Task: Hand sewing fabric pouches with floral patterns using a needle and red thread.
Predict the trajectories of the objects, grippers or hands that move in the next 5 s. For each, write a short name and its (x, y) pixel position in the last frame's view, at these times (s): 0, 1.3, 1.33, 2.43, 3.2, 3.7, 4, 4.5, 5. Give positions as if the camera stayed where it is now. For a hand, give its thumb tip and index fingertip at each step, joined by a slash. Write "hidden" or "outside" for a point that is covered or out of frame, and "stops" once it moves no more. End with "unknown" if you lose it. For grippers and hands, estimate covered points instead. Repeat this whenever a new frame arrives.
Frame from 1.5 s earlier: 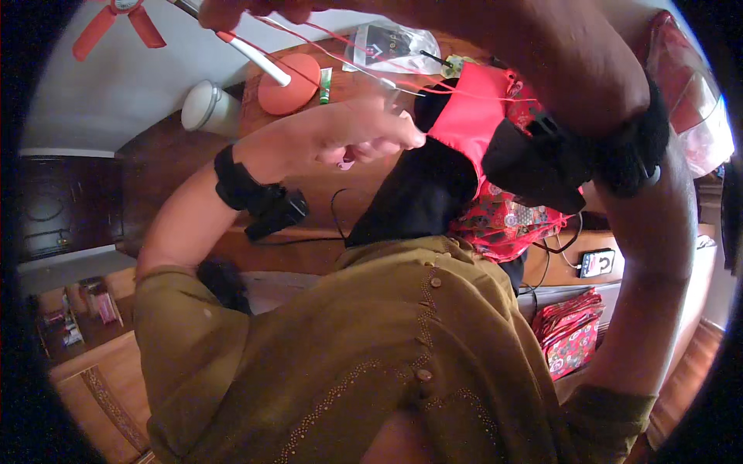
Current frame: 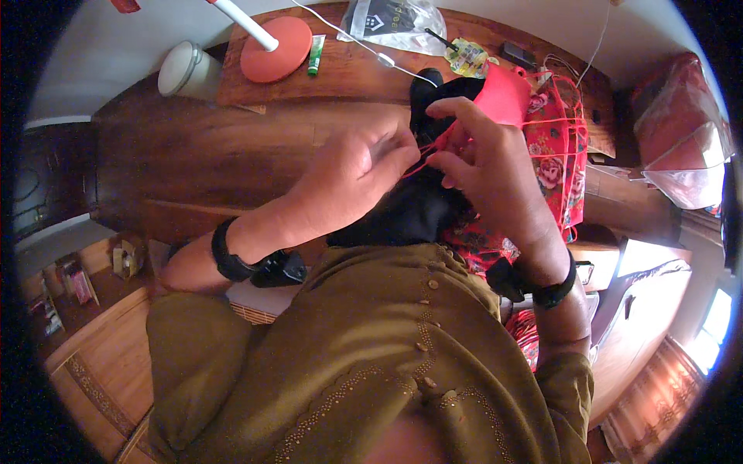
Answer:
floral pouch piece with pink lining: (499, 99) (505, 112) (505, 112) (511, 118) (499, 139) (500, 139) (480, 130) (488, 137) (497, 132)
metal thread snips: (381, 148) (378, 154) (378, 153) (369, 160) (366, 133) (370, 111) (368, 116) (365, 124) (377, 120)
red thread length: (420, 160) (434, 164) (434, 164) (425, 164) (601, 80) (411, 137) (394, 137) (421, 141) (443, 163)
left hand: (416, 153)/(407, 157) (424, 163)/(414, 167) (425, 163)/(415, 167) (411, 162)/(401, 172) (408, 137)/(394, 148) (409, 119)/(394, 129) (383, 134)/(372, 146) (410, 135)/(397, 146) (422, 133)/(409, 146)
right hand: (443, 154)/(445, 124) (470, 173)/(467, 164) (469, 173)/(466, 164) (438, 172)/(432, 163) (686, 59)/(672, 45) unknown

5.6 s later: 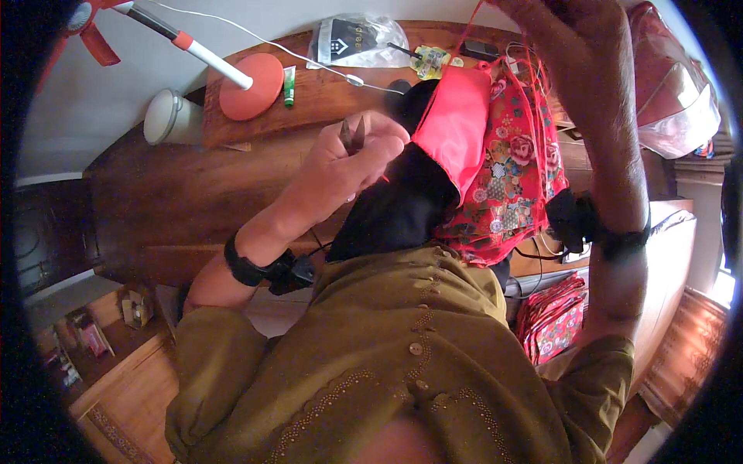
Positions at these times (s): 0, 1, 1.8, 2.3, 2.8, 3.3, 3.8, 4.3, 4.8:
stack of red floral fabric pouches: (511, 174) (511, 174) (511, 174) (511, 174) (511, 174) (504, 182) (518, 183) (529, 183) (539, 162)
floral pouch piece with pink lining: (455, 125) (463, 125) (492, 139) (488, 127) (508, 155) (515, 141) hidden hidden hidden
metal thread snips: (352, 137) (391, 122) (411, 171) hidden hidden hidden hidden hidden hidden
red thread length: (453, 56) (464, 56) (469, 158) hidden hidden hidden hidden (567, 194) (568, 217)
left hand: (403, 142)/(401, 149) (422, 127)/(416, 136) (457, 172)/(467, 197) (489, 255)/(489, 259) (484, 153)/(509, 139) (507, 139)/(509, 133) (542, 131)/(536, 121) (548, 136)/(541, 128) (565, 245)/(551, 244)
right hand: outside/(509, 13) outside (583, 272)/(593, 254) (480, 202)/(501, 170) (571, 227)/(577, 223) (524, 190)/(534, 182) (600, 224)/(606, 216) (575, 200)/(567, 207) (584, 225)/(575, 229)

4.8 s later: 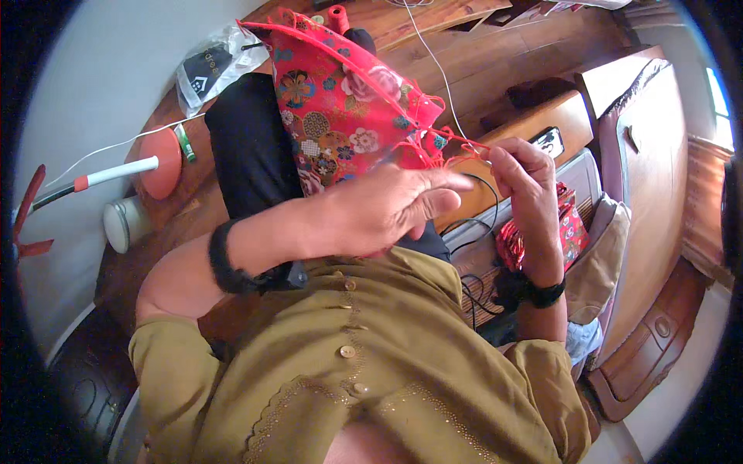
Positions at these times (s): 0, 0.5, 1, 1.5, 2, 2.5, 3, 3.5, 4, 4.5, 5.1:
stack of red floral fabric pouches: (346, 116) (346, 116) (346, 116) (346, 116) (346, 136) (382, 132) (402, 125) (392, 129) (400, 103) outside (215, 77)
red thread length: (467, 151) (479, 170) (480, 171) (470, 114) hidden hidden hidden hidden hidden hidden hidden
left hand: (455, 208)/(453, 198) (470, 185)/(472, 171) (475, 181)/(480, 170) (207, 121)/(224, 99) (313, 145)/(309, 104) (332, 121)/(340, 82) (297, 121)/(309, 137) (327, 156)/(342, 147) (344, 142)/(345, 111) (156, 13)/(161, 13) (148, 77)/(151, 74)
right hand: (495, 152)/(486, 160) (496, 173)/(490, 177) (493, 178)/(491, 182) (462, 60)/(468, 36) (434, 71)/(391, 102) (430, 120)/(425, 110) (467, 139)/(458, 105) (472, 126)/(451, 106) (469, 135)/(457, 98) outside (262, 7)/outside

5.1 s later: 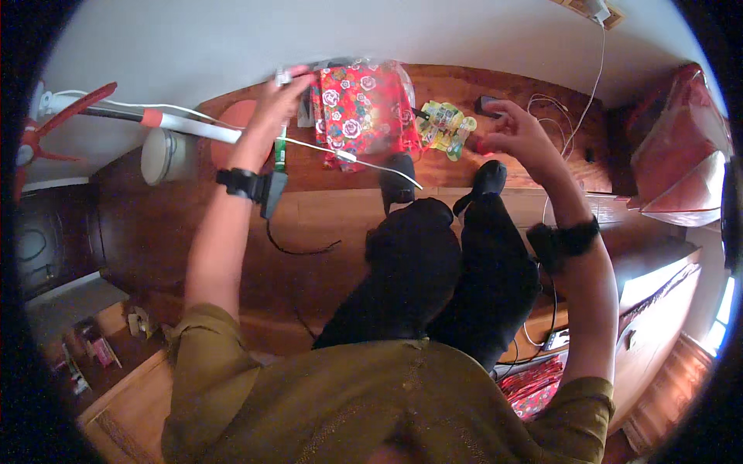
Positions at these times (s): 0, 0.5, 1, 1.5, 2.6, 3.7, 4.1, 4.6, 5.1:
metal thread snips: hidden (397, 170) (236, 305) (396, 307) (403, 302) (429, 304) stops
red thread length: hidden (619, 237) (480, 398) (457, 327) (446, 323) (466, 330) (464, 323) (462, 322) (464, 329)
left hand: (307, 78)/(305, 70) (454, 222)/(453, 225) (275, 324)/(259, 318) (419, 328)/(411, 325) (430, 328)/(421, 326) (467, 334)/(458, 326) (460, 332)/(452, 323) (453, 325)/(448, 317) (459, 328)/(454, 322)
right hand: (485, 137)/(487, 122) (684, 235)/(690, 198) (595, 410)/(593, 412) (556, 421)/(555, 420) (464, 322)/(460, 321) (471, 344)/(472, 329) (450, 334)/(454, 327) (468, 336)/(461, 334) (470, 337)/(472, 320)

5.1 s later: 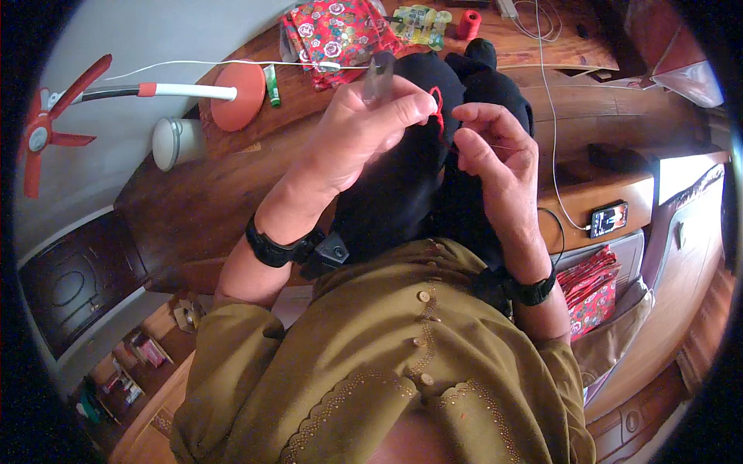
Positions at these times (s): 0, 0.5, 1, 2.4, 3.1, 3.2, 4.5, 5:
metal thread snips: (377, 81) (388, 96) (385, 96) (393, 106) (384, 127) (380, 127) (387, 119) (385, 119)
red thread length: (439, 110) (447, 117) (442, 118) (445, 130) (435, 128) (436, 129) (440, 147) (441, 146)
left hand: (427, 102)/(427, 110) (442, 120)/(438, 126) (434, 114)/(431, 124) (423, 121)/(436, 125) (436, 144)/(433, 133) (432, 142)/(433, 133) (431, 144)/(435, 142) (430, 139)/(434, 143)
right hand: (459, 132)/(457, 119) (454, 135)/(452, 133) (469, 133)/(466, 125) (467, 135)/(455, 138) (450, 145)/(441, 144) (448, 145)/(441, 143) (455, 148)/(446, 151) (463, 150)/(468, 140)

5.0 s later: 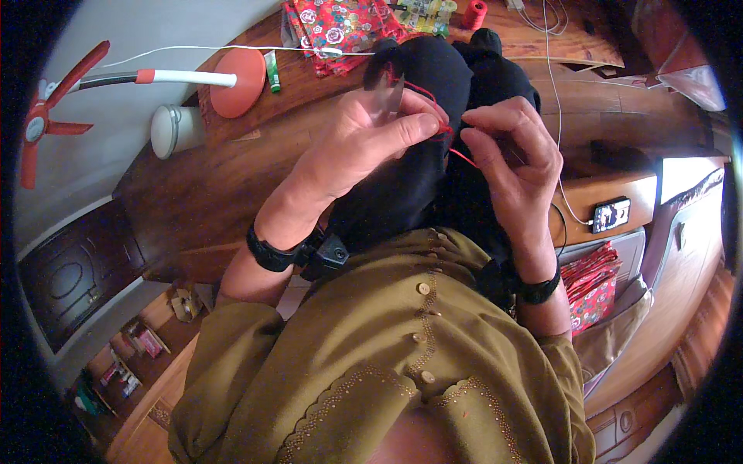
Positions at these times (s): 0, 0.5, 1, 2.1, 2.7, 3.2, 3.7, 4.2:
metal thread snips: (389, 99) (393, 101) (394, 95) (417, 139) (390, 105) (388, 117) (138, 96) hidden
red thread length: (447, 129) (446, 130) (452, 123) (451, 126) (447, 125) (439, 139) (421, 96) (444, 116)
left hand: (436, 121)/(439, 125) (439, 125)/(442, 129) (441, 118)/(442, 115) (421, 128)/(437, 116) (430, 132)/(425, 133) (418, 160)/(414, 159) (113, 74)/(123, 70) (290, 72)/(287, 71)
right hand: (470, 133)/(475, 123) (454, 134)/(457, 126) (472, 126)/(465, 125) (461, 130)/(456, 127) (458, 138)/(463, 113) (457, 137)/(459, 133) (463, 120)/(464, 117) (494, 123)/(498, 103)

